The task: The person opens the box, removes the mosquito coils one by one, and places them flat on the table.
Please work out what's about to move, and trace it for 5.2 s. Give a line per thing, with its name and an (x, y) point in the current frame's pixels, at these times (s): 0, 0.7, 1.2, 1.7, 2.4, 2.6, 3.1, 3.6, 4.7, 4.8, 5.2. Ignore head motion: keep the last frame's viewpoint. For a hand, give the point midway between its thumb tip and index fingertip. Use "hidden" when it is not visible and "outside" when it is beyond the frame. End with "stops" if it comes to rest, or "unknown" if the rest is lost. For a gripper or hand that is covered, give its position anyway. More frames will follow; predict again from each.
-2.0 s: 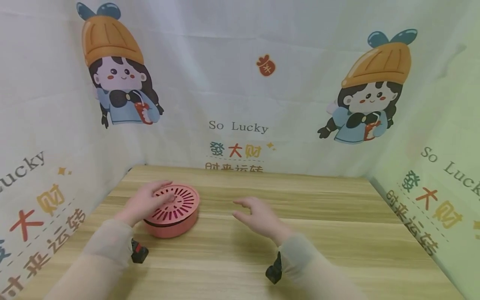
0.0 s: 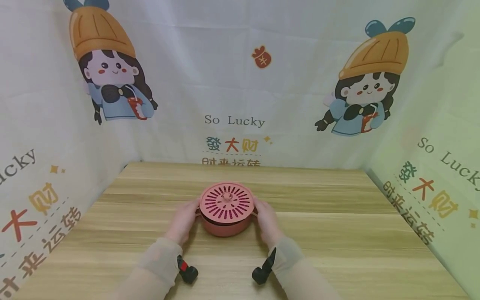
round pink box base: (227, 224) (251, 227) (256, 229) stops
pink slotted lid: (227, 202) (251, 204) (257, 206) (256, 207) (256, 207) (256, 207) (257, 208) (254, 202) (207, 195) (204, 196) (196, 202)
left hand: (201, 195) (222, 199) (226, 200) (223, 198) (247, 193) (251, 195) (252, 198) (249, 192) (203, 185) (200, 186) (192, 190)
right hand: (244, 193) (268, 196) (274, 198) (273, 202) (272, 205) (272, 206) (272, 205) (271, 206) stops

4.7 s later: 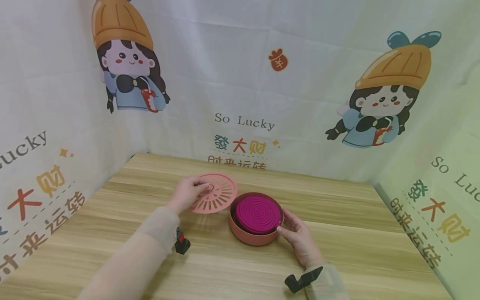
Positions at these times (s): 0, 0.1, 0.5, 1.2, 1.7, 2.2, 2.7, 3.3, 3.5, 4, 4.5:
pink slotted lid: (211, 193) (208, 194) (199, 199) (190, 206) stops
left hand: (207, 182) (204, 183) (196, 187) (190, 195) (188, 193) (207, 188) (225, 199) (230, 202) (229, 202) (228, 203) (230, 206)

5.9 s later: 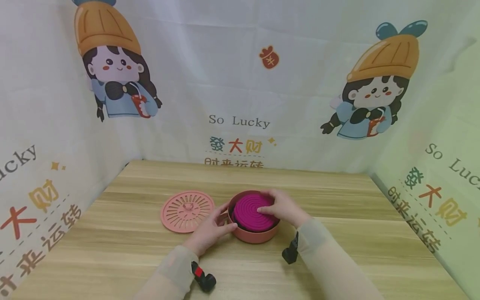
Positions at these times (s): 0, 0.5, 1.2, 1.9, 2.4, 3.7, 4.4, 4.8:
magenta mosquito coil: (255, 211) (254, 211) (254, 211) (254, 211) (254, 211) (261, 205) (284, 192) (291, 189)
right hand: (251, 197) (252, 194) (254, 190) (254, 193) (256, 194) (265, 191) (287, 184) (294, 182)

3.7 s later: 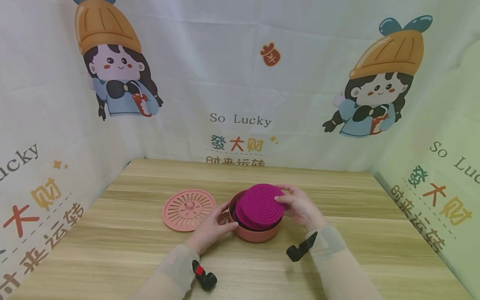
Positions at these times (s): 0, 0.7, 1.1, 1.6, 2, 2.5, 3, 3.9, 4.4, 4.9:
magenta mosquito coil: (263, 203) (285, 191) (292, 187) (296, 189) (298, 193) (298, 197) stops
right hand: (266, 189) (288, 182) (295, 181) (299, 184) (301, 188) (301, 192) (300, 195) stops

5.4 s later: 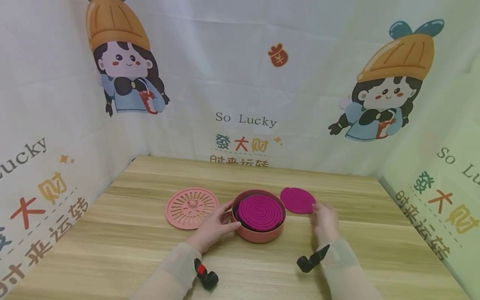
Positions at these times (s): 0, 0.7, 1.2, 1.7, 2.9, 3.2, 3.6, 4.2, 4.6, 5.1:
right hand: (306, 199) (270, 191) (263, 193) (262, 195) (264, 192) (264, 192) (264, 192) (261, 194) stops

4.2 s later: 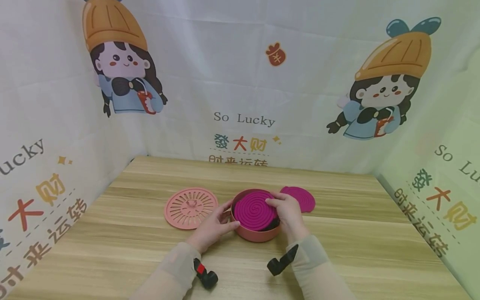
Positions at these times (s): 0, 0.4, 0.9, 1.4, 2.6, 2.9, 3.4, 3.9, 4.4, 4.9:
magenta mosquito coil: (256, 210) (256, 210) (256, 209) (255, 210) (259, 204) (268, 199) (291, 192) (310, 196) (325, 199) (335, 205)
right hand: (260, 193) (259, 194) (260, 194) (259, 195) (266, 192) (273, 189) (295, 186) (311, 191) (326, 197) (335, 205)

